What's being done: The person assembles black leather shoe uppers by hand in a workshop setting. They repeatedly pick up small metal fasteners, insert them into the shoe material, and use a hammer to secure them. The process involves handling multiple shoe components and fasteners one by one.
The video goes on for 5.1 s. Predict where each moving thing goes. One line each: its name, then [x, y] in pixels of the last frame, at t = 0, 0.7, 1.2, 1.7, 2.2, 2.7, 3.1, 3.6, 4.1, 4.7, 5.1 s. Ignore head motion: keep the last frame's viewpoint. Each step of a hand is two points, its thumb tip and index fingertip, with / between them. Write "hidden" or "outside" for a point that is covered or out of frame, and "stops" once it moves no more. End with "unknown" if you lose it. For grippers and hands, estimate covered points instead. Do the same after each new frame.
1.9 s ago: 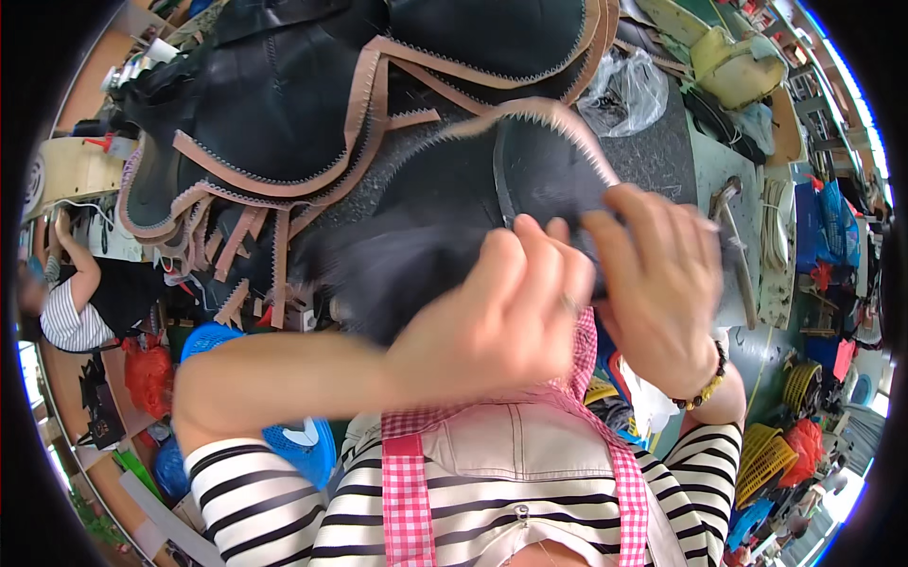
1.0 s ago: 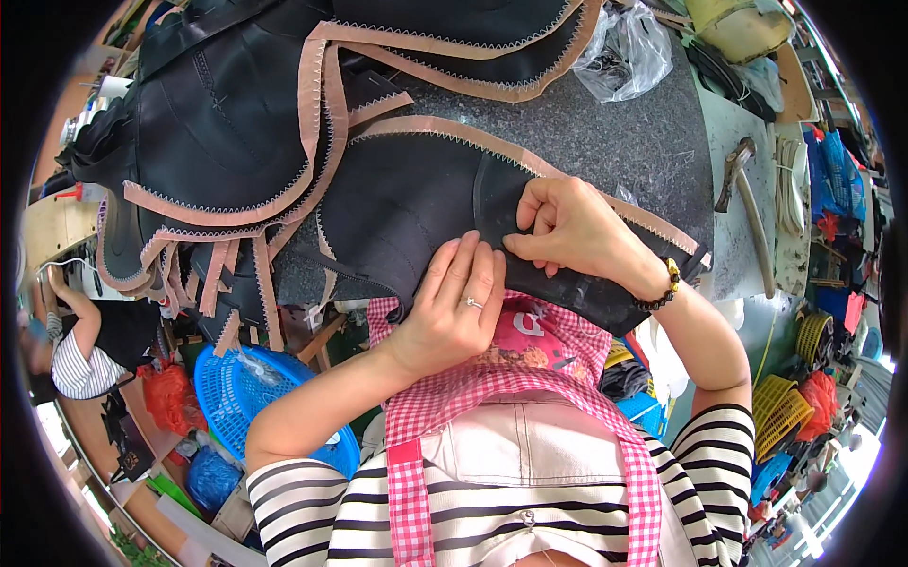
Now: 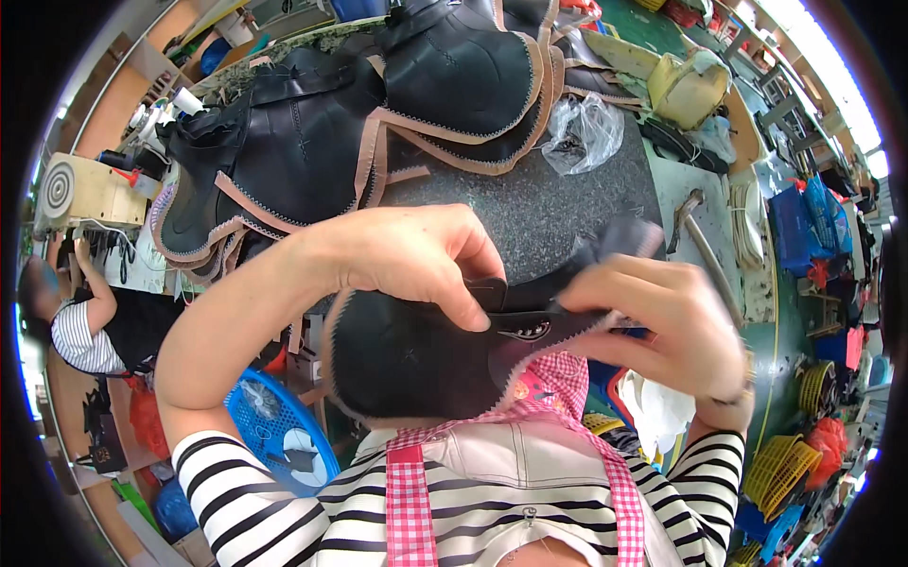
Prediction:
black leather shoe upper with tan trim: [461, 347] [494, 351] [508, 344] [507, 349] [502, 356] [520, 348] [521, 352] [513, 346] [494, 253] [477, 243] [496, 256]
left hand: [477, 335]/[492, 320] [493, 339]/[483, 334] [497, 333]/[498, 329] [502, 338]/[501, 335] [492, 341]/[489, 330] [505, 349]/[503, 343] [505, 354]/[504, 352] [508, 351]/[495, 351] [467, 296]/[470, 272] [460, 312]/[478, 282] [461, 304]/[492, 277]
right hand: [584, 351]/[578, 303] [516, 360]/[526, 324] [527, 368]/[526, 342] [524, 368]/[526, 344] [517, 356]/[520, 339] [537, 376]/[532, 356] [537, 382]/[532, 370] [524, 367]/[528, 343] [566, 274]/[566, 259] [492, 275]/[505, 280] [698, 227]/[703, 219]

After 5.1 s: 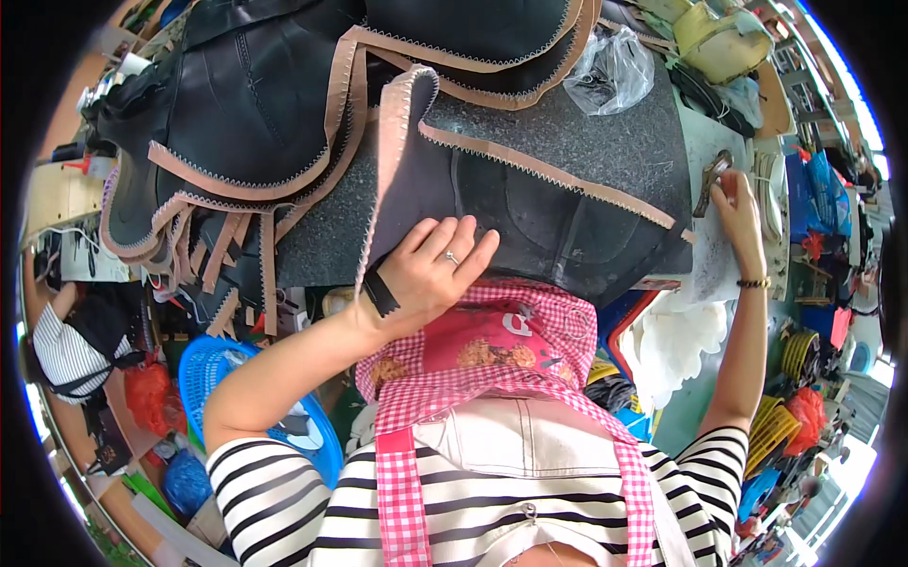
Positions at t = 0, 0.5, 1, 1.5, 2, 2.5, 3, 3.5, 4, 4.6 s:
black leather shoe upper with tan trim: [497, 206] [483, 201] [504, 201] [500, 198] [488, 204] [495, 217] outside outside stops
hammer with wooden handle: [725, 198] [726, 220] [573, 273] [565, 258] [560, 265] [628, 193] [726, 202] stops
small dark metal buckle fastener: hidden hidden hidden hidden hidden hidden hidden hidden [603, 106] [595, 145]
left hand: [456, 266]/[493, 233] [454, 271]/[487, 234] [467, 273]/[494, 236] [471, 273]/[482, 242] [466, 273]/[483, 250] [471, 284]/[485, 268] outside [547, 91]/[575, 64] [595, 102]/[600, 97] [588, 149]/[588, 150]
right hand: [716, 183]/[721, 174] [716, 202]/[694, 188] [552, 290]/[539, 256] [543, 273]/[543, 253] [548, 275]/[546, 248] [605, 196]/[600, 171] [709, 189]/[718, 181] [606, 101]/[595, 87] [608, 114]/[613, 106] [606, 151]/[603, 135]

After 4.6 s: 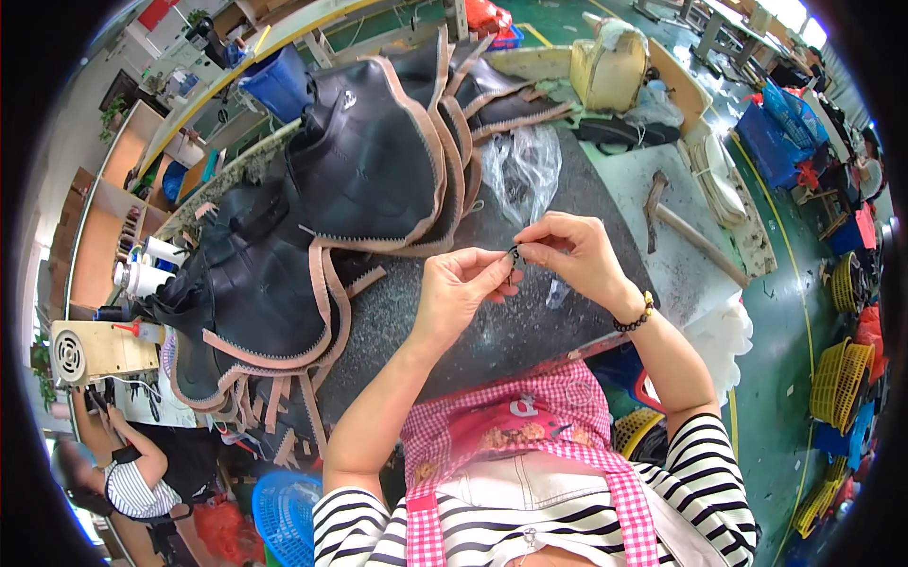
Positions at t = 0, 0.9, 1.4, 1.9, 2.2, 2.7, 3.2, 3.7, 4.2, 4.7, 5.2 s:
black leather shoe upper with tan trim: [255, 283] [255, 283] [255, 283] [255, 283] [255, 283] [255, 283] [255, 283] [255, 283] [240, 293] [404, 348] [407, 333]
small dark metal buckle fastener: [515, 254] [515, 367] [508, 349] [508, 348] [511, 351] [506, 345] [528, 360] [515, 305] [537, 302] [418, 367] [430, 395]
left hand: [507, 261]/[513, 259] [506, 363]/[516, 364] [494, 355]/[498, 342] [502, 360]/[503, 339] [492, 350]/[496, 333] [498, 350]/[500, 333] [514, 360]/[526, 347] [312, 225]/[281, 201] [192, 346]/[169, 354] [395, 377]/[387, 352] [417, 412]/[410, 399]
right hand: [526, 253]/[520, 241] [525, 361]/[520, 349] [531, 352]/[524, 342] [534, 370]/[525, 353] [531, 348]/[526, 336] [525, 357]/[519, 344] [543, 397]/[532, 368] [515, 310]/[525, 314] [543, 310]/[542, 288] [423, 371]/[416, 357] [445, 396]/[436, 384]

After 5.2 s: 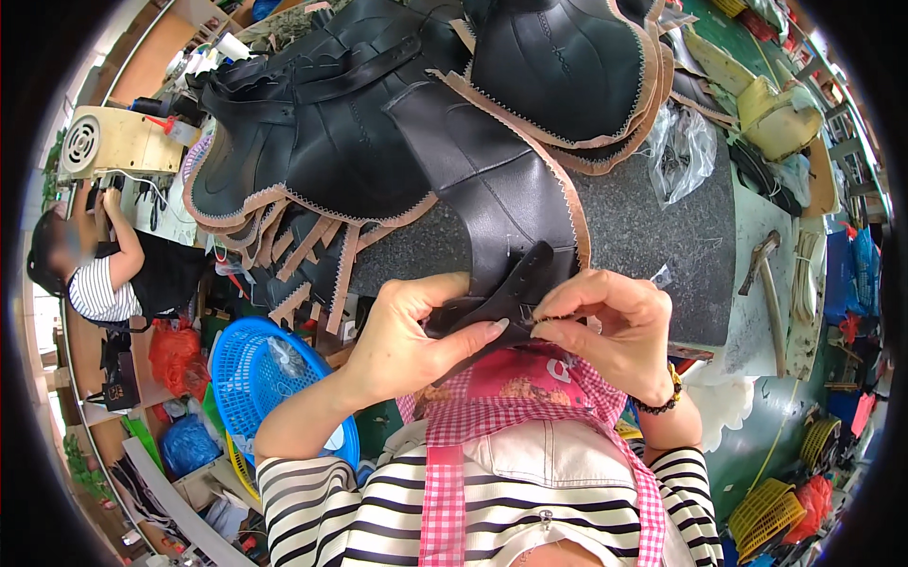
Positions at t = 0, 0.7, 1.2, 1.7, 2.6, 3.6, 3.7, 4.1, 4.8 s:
black leather shoe upper with tan trim: [504, 234] [513, 243] [545, 265] [557, 259] [579, 260] [555, 277] [555, 279] [556, 283] [547, 295]
small dark metal buckle fastener: [529, 319] [542, 335] [552, 349] [558, 335] [579, 324] [564, 328] [563, 327] [559, 332] [555, 345]
left hand: [496, 331]/[493, 311] [522, 349]/[501, 338] [533, 364]/[529, 347] [541, 356]/[534, 336] [551, 341]/[551, 328] [544, 348]/[540, 341] [543, 348]/[541, 341] [539, 353]/[544, 340] [540, 346]/[511, 355]
right hand: [544, 328]/[546, 310] [553, 337]/[559, 306] [569, 350]/[567, 339] [576, 339]/[574, 323] [587, 330]/[590, 316] [575, 345]/[582, 332] [574, 344]/[581, 331] [568, 345]/[576, 336] [558, 357]/[569, 345]

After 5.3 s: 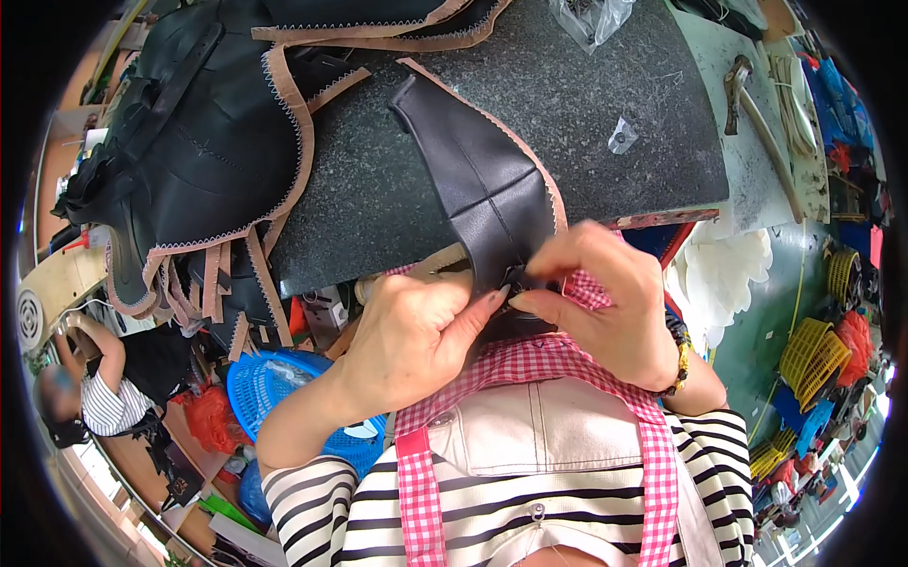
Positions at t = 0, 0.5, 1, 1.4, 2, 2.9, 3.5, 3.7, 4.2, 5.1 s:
black leather shoe upper with tan trim: [499, 220] [520, 223] [507, 249] [481, 256] [467, 153] [468, 154] [480, 141] [476, 142] [488, 144] [469, 149]
hammer with wooden handle: [755, 118] [755, 118] [755, 118] [755, 118] [755, 118] [755, 118] [764, 111] [646, 147] [595, 227] [570, 208]
small dark metal buckle fastener: [512, 288] [533, 311] [533, 344] hidden hidden hidden hidden hidden hidden hidden
left hand: [499, 300]/[472, 319] [503, 312]/[492, 311] [517, 358]/[500, 342] [510, 368]/[525, 330] [471, 227]/[485, 188] [475, 219]/[506, 172] [470, 212]/[502, 162] [469, 215]/[501, 164] [483, 215]/[499, 167] [476, 229]/[489, 184]
right hand: [524, 293]/[536, 269] [555, 311]/[558, 305] [556, 334]/[565, 332] [554, 330]/[567, 276] [514, 163]/[537, 163] [526, 158]/[544, 160] [742, 98]/[742, 95] [623, 128]/[612, 145] [588, 232]/[599, 217] [582, 211]/[584, 187]

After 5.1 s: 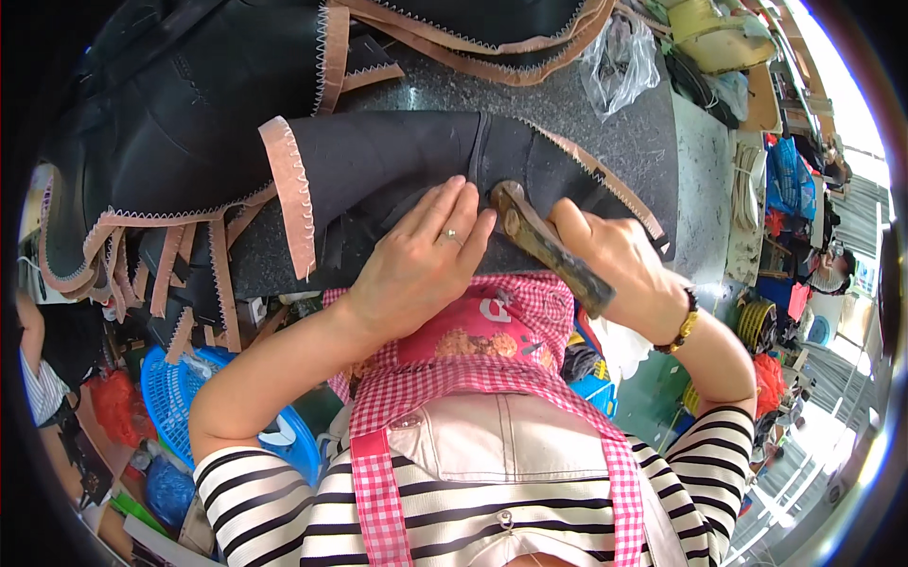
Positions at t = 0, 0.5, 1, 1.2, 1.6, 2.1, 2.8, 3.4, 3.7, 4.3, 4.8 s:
black leather shoe upper with tan trim: [454, 170] [455, 152] outside outside outside stops
hammer with wooden handle: [556, 252] [586, 187] [712, 195] [721, 198] stops
small dark metal buckle fastener: hidden hidden hidden hidden [619, 73] [592, 165] [563, 230] [569, 241] [559, 216] [560, 212] [589, 246]
right hand: [561, 255]/[571, 235] [564, 196]/[565, 182] [694, 179]/[698, 168] [639, 123]/[638, 109] [626, 85]/[626, 75] [602, 154]/[595, 148] [568, 250]/[584, 217] [589, 247]/[597, 219] [576, 260]/[588, 236] [574, 243]/[587, 230] [594, 307]/[590, 266]

